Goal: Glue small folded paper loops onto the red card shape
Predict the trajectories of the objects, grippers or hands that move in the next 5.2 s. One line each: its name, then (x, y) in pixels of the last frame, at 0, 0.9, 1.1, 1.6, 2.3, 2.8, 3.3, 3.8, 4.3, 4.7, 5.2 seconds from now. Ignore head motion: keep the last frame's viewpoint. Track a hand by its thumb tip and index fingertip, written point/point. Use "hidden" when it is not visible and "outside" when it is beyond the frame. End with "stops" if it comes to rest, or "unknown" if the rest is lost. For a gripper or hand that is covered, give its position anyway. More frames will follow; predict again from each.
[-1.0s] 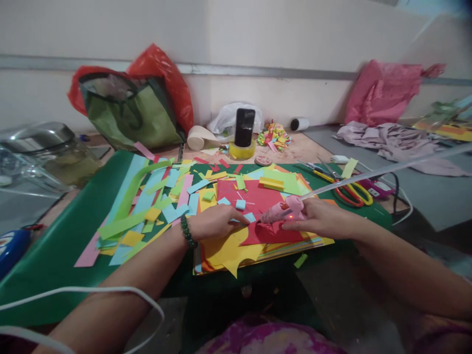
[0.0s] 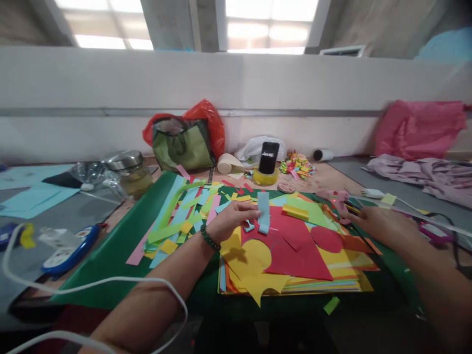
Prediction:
light blue paper strip: (263, 208) (261, 201) (262, 202) (264, 204) (264, 206) (263, 211) (275, 199) (257, 219) stops
light blue paper strip: hidden hidden hidden hidden hidden hidden hidden hidden (223, 193) (243, 192) (277, 244)
left hand: (266, 214)/(260, 221) (262, 203)/(257, 210) (262, 206)/(261, 212) (263, 209)/(263, 216) (263, 209)/(262, 209) (270, 225)/(272, 200) (229, 191)/(228, 197) (226, 204)/(222, 202) (217, 197)/(218, 200) (245, 194)/(236, 198) (271, 240)/(274, 244)

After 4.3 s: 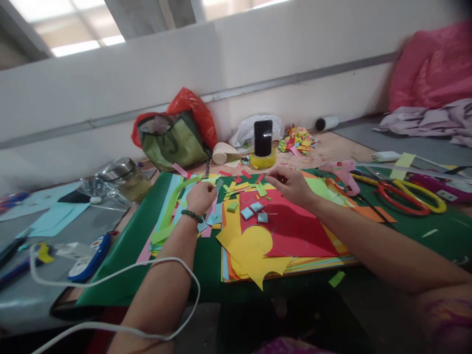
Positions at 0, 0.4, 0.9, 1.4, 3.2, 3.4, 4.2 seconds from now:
pink hot glue gun: (343, 171) (343, 171) (343, 171) (343, 171) (376, 161) (366, 172) (321, 220)
light blue paper strip: (218, 186) (233, 183) (275, 229) (275, 215) (283, 230) stops
left hand: (213, 191)/(215, 194) (235, 185)/(228, 189) (268, 227)/(272, 230) (268, 222)/(271, 212) (277, 236)/(271, 240) stops
right hand: (265, 177)/(267, 181) (262, 185)/(259, 185) (329, 193)/(350, 201) (336, 186)/(359, 196) (353, 165)/(357, 178) unknown

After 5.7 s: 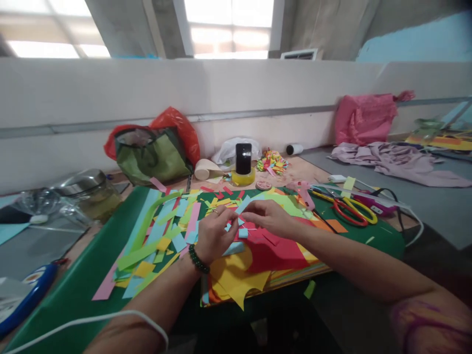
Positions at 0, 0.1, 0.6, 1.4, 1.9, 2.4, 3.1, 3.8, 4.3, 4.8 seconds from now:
pink hot glue gun: (301, 188) (301, 188) (301, 188) (301, 188) (301, 188) (301, 188) (301, 188) (301, 188) (302, 187) (297, 224)
light blue paper strip: (243, 206) (240, 203) (234, 206) (239, 207) (240, 208) (239, 216) (246, 216) stops
light blue paper strip: (235, 248) (235, 248) (235, 248) (235, 248) (235, 248) (235, 248) (233, 248) (256, 240) (262, 240) (256, 243)
left hand: (235, 217)/(237, 223) (233, 215)/(235, 221) (233, 207)/(230, 211) (239, 211)/(235, 215) (241, 214)/(237, 217) (242, 215)/(235, 217) (226, 253)/(223, 246) (252, 241)/(250, 243) (256, 249)/(260, 248) (240, 248)/(256, 251)
right hand: (241, 214)/(246, 221) (236, 209)/(241, 216) (238, 210)/(242, 216) (240, 204)/(246, 207) (240, 205)/(248, 205) (239, 214)/(245, 205) (246, 206)/(245, 200) (282, 227)/(287, 227) (296, 197)/(304, 200) (293, 239)/(307, 238)

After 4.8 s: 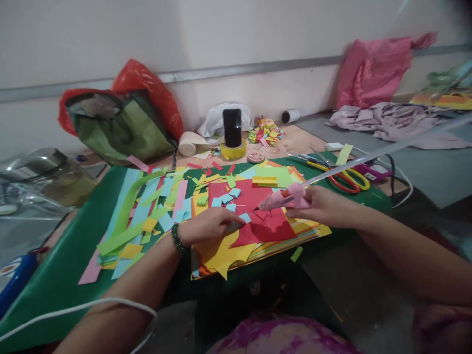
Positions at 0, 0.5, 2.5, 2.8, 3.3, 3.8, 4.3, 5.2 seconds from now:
pink hot glue gun: (288, 197) (274, 205) (294, 152) (289, 156) stops
light blue paper strip: (245, 218) (243, 218) (225, 191) (219, 184) (217, 185) (226, 188) stops
left hand: (229, 224)/(246, 225) (228, 226)/(246, 226) (226, 196)/(221, 202) (221, 187)/(216, 199) (220, 188)/(218, 199) (225, 193)/(229, 202) (226, 195)/(226, 208) (228, 194)/(232, 202)
right hand: (283, 212)/(297, 210) (272, 218)/(292, 221) (281, 156)/(293, 167) (288, 172)/(299, 176) (226, 190)/(226, 194) (225, 184)/(236, 186) (225, 186)/(234, 186) (228, 188)/(234, 179)

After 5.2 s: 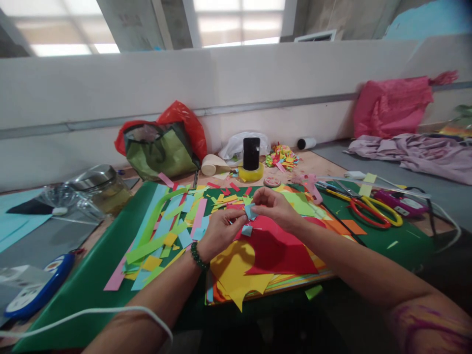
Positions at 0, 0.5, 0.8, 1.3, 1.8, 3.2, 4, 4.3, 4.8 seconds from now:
light blue paper strip: (249, 211) (258, 206) (261, 215) (262, 222) stops
light blue paper strip: hidden hidden hidden hidden hidden (218, 199) (243, 207) stops
left hand: (248, 217)/(251, 224) (229, 200)/(233, 199) (215, 194)/(216, 192) (244, 209)/(241, 210) (209, 221)/(200, 217) (229, 204)/(222, 205) (253, 218)/(246, 220) stops
right hand: (249, 210)/(255, 201) (257, 203)/(258, 193) (259, 209)/(256, 201) (256, 202)/(258, 190) (259, 215)/(258, 210) (248, 199)/(250, 198) (241, 210)/(242, 209) (242, 207)/(242, 206) (244, 207)/(244, 204)

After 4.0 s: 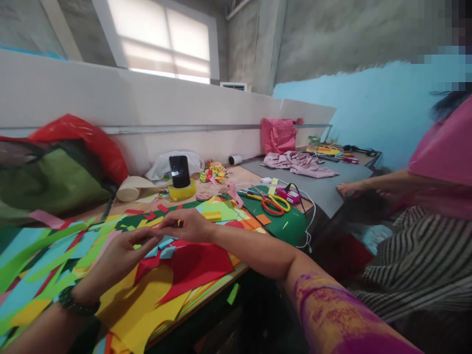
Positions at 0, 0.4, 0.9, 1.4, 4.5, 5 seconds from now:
light blue paper strip: (158, 229) (159, 229) (160, 226) (161, 232) (183, 258) (186, 265)

